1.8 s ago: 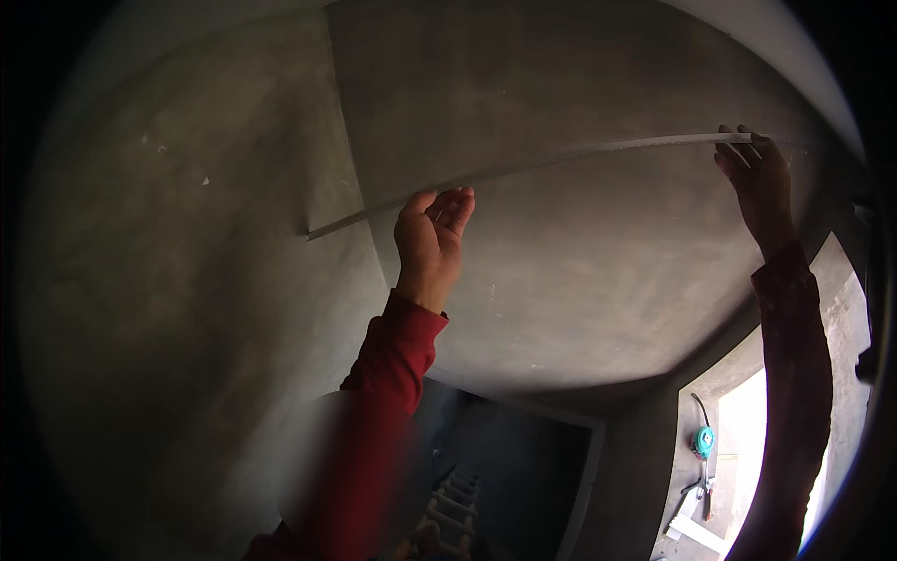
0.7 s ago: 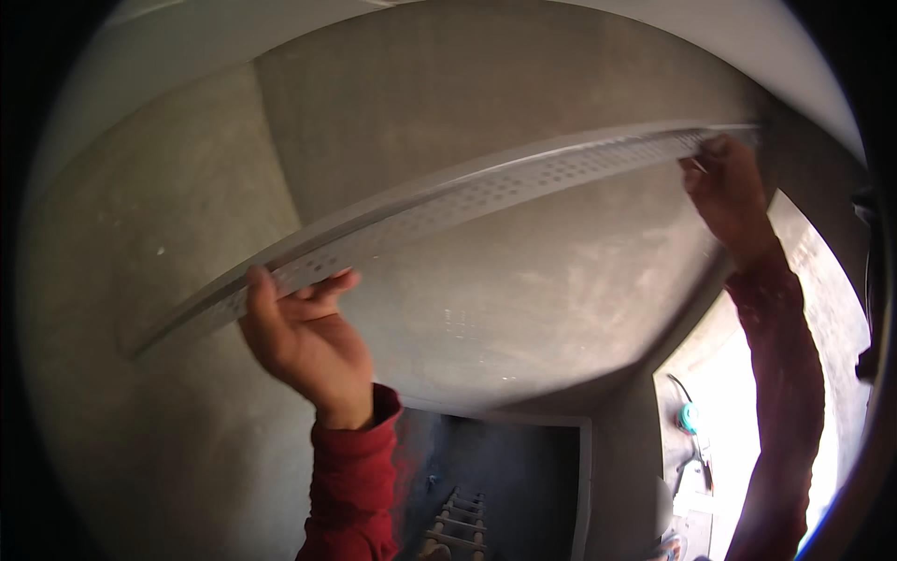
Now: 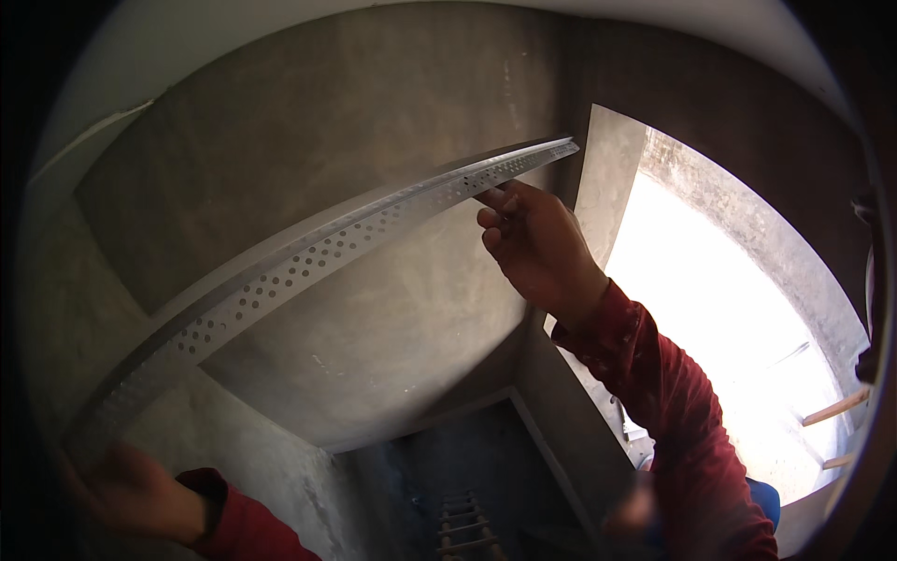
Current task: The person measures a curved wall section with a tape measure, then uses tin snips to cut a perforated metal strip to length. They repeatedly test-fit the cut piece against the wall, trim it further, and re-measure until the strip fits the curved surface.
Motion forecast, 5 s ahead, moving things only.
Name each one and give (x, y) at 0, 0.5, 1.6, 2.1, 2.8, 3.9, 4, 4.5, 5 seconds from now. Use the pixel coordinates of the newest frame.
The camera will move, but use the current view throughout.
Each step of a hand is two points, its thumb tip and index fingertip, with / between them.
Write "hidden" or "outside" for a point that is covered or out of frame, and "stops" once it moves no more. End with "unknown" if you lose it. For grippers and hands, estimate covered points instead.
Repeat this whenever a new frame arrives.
perforated metal angle strip: (322, 250) (232, 270) (304, 88) (377, 96) (397, 88) (362, 85) (363, 84) (377, 80) (440, 77)
left hand: (94, 445)/(62, 447) (59, 365)/(55, 340) (148, 137)/(154, 137) (145, 147)/(154, 144) (225, 174)/(210, 151) (287, 154)/(264, 119) (287, 154)/(264, 118) (284, 159)/(263, 122) (269, 154)/(250, 119)
right hand: (507, 186)/(493, 188) (559, 204)/(560, 206) (568, 97)/(551, 100) (525, 96)/(506, 100) (512, 86)/(495, 92) (536, 92)/(520, 91) (536, 93)/(519, 91) (531, 95)/(514, 88) (505, 80)/(493, 85)

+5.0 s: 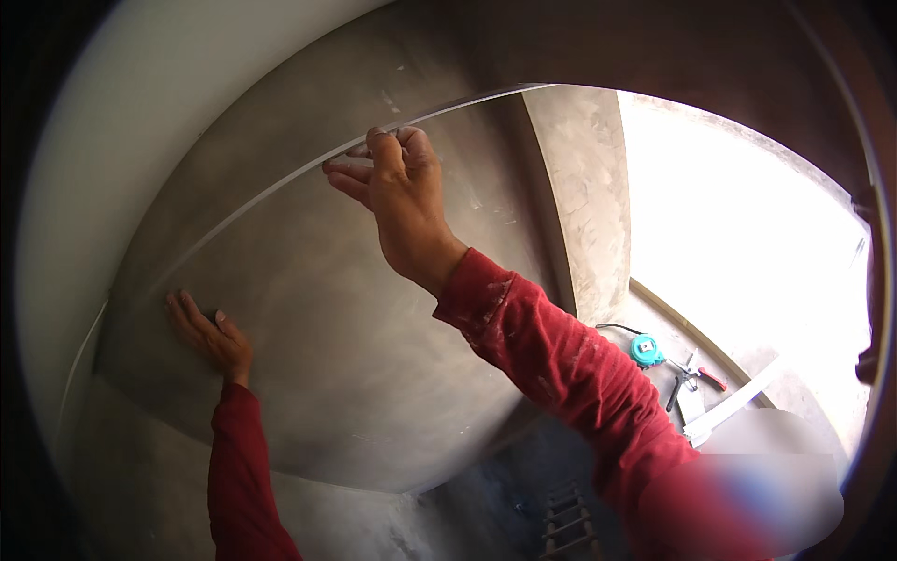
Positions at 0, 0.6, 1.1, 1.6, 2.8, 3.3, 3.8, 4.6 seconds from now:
perforated metal angle strip: (301, 173) (316, 165) (319, 172) (325, 183) (474, 319) (558, 431) (627, 473) (661, 456)
right hand: (377, 127)/(374, 138) (378, 130)/(370, 142) (382, 142)/(371, 142) (383, 150)/(373, 146) (735, 268)/(725, 269) (679, 378)/(672, 381) (773, 403)/(766, 408) (780, 398)/(777, 399)

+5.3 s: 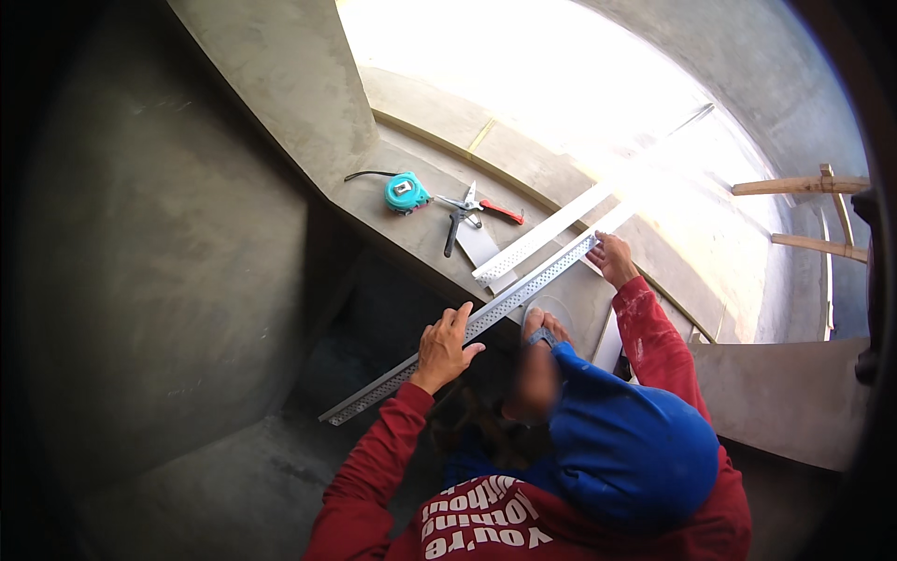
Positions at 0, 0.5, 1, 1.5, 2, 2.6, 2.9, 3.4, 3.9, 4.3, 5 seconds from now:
perforated metal angle strip: (493, 311) (272, 482) stops
teal tape measure: (405, 192) (409, 192) (387, 194) (379, 285) (377, 424) (317, 400) (285, 384) (683, 142) (245, 462) (119, 533) (132, 402)
left hand: (479, 341)/(469, 305) (420, 212)/(398, 173) (398, 212)/(386, 166) (463, 439)/(476, 417) (366, 451)/(279, 410) (313, 413)/(313, 401) (286, 436)/(275, 429) (114, 488)/(109, 477) unknown
right hand: (596, 231)/(595, 234) (629, 226)/(628, 233) (637, 195)/(628, 190) (396, 381)/(428, 411) (386, 444)/(363, 412) (344, 459)/(297, 415) (311, 404)/(283, 371) (649, 160)/(648, 138) (655, 158)/(661, 158) (521, 121)/(527, 142) (256, 193)/(260, 219)

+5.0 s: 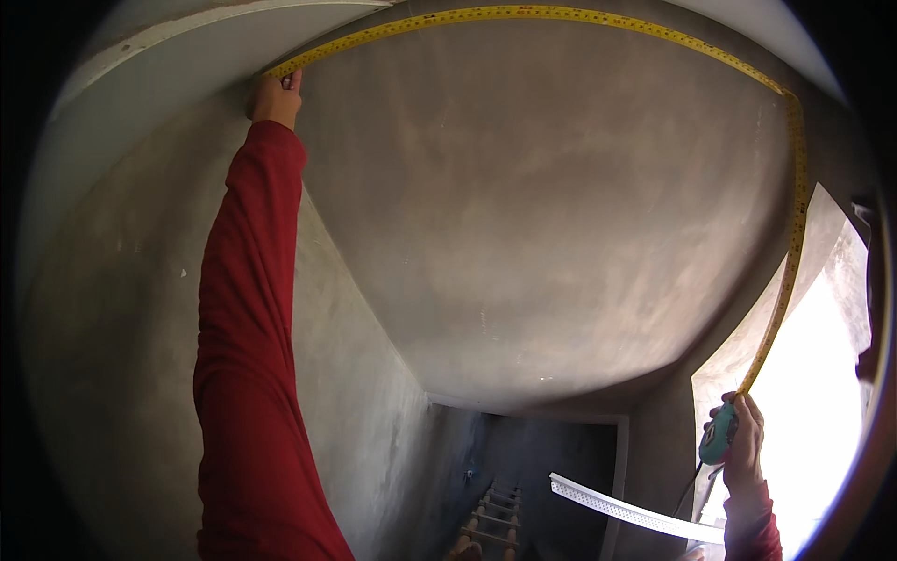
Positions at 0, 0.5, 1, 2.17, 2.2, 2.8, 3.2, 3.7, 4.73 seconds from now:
teal tape measure: (719, 435) (734, 413) (741, 356) (744, 356) (745, 355) (725, 337) (684, 298) (669, 282) (674, 276)
left hand: (287, 72)/(290, 78) (273, 117)/(266, 115) (269, 152)/(267, 144) (266, 159)/(262, 149) (266, 159)/(262, 148) (268, 156)/(265, 146) (270, 156)/(265, 145) (278, 152)/(273, 146) (273, 149)/(266, 139)
right hand: (743, 397)/(726, 401) (756, 379)/(740, 381) (758, 340)/(747, 343) (760, 337)/(752, 340) (760, 338)/(752, 341) (744, 326)/(735, 327) (713, 295)/(703, 292) (706, 286)/(696, 283) (709, 278)/(701, 270)

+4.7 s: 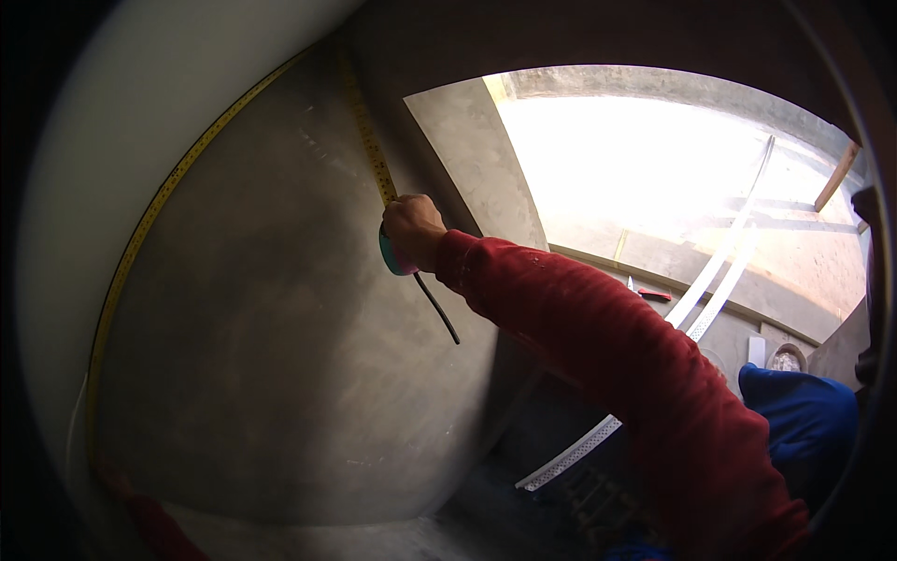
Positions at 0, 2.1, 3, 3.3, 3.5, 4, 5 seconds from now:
teal tape measure: (397, 248) (768, 264) (693, 359) (683, 367) stops
left hand: (102, 455)/(93, 450) (202, 465)/(209, 459) (554, 458)/(560, 455) (557, 468)/(562, 474) (546, 467)/(553, 468) (542, 467)/(542, 463) (541, 468)/(541, 463)
right hand: (393, 214)/(388, 219) (762, 274)/(757, 271) (676, 365)/(678, 363) (657, 375)/(659, 374) stops

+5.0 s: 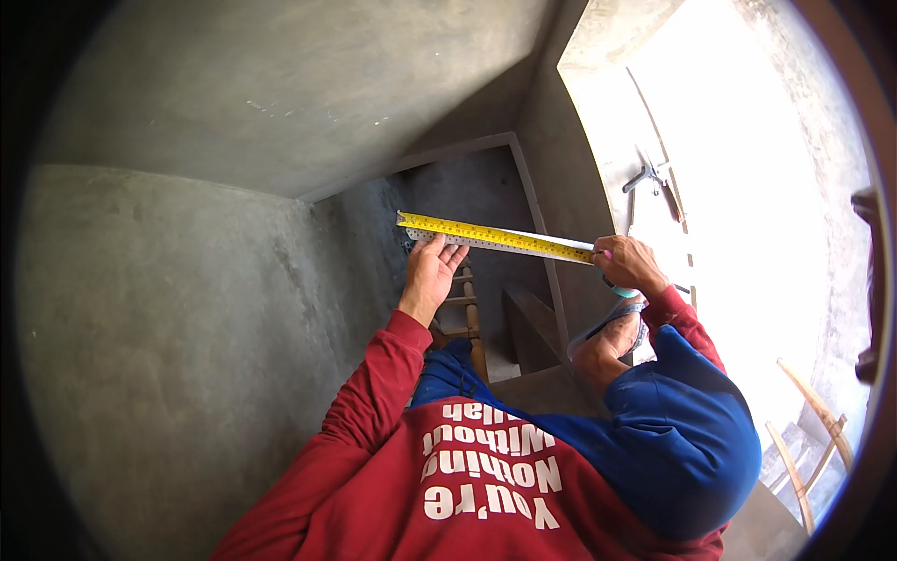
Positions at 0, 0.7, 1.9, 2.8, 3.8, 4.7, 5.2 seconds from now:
perforated metal angle strip: (540, 248) (542, 250) (509, 247) (504, 247) (518, 246) (540, 250) (547, 252)
teal tape measure: (621, 279) (619, 280) (708, 281) (696, 285) stops
left hand: (439, 233)/(443, 228) (423, 225)/(435, 224) (241, 208)/(255, 203) (268, 217)/(255, 214) (280, 210)/(284, 220) (662, 273)/(660, 268) (659, 272)/(653, 268)
right hand: (597, 259)/(597, 256) (599, 254)/(598, 255) (695, 267)/(694, 266) (687, 273)/(683, 272) (684, 271)/(685, 278) stops

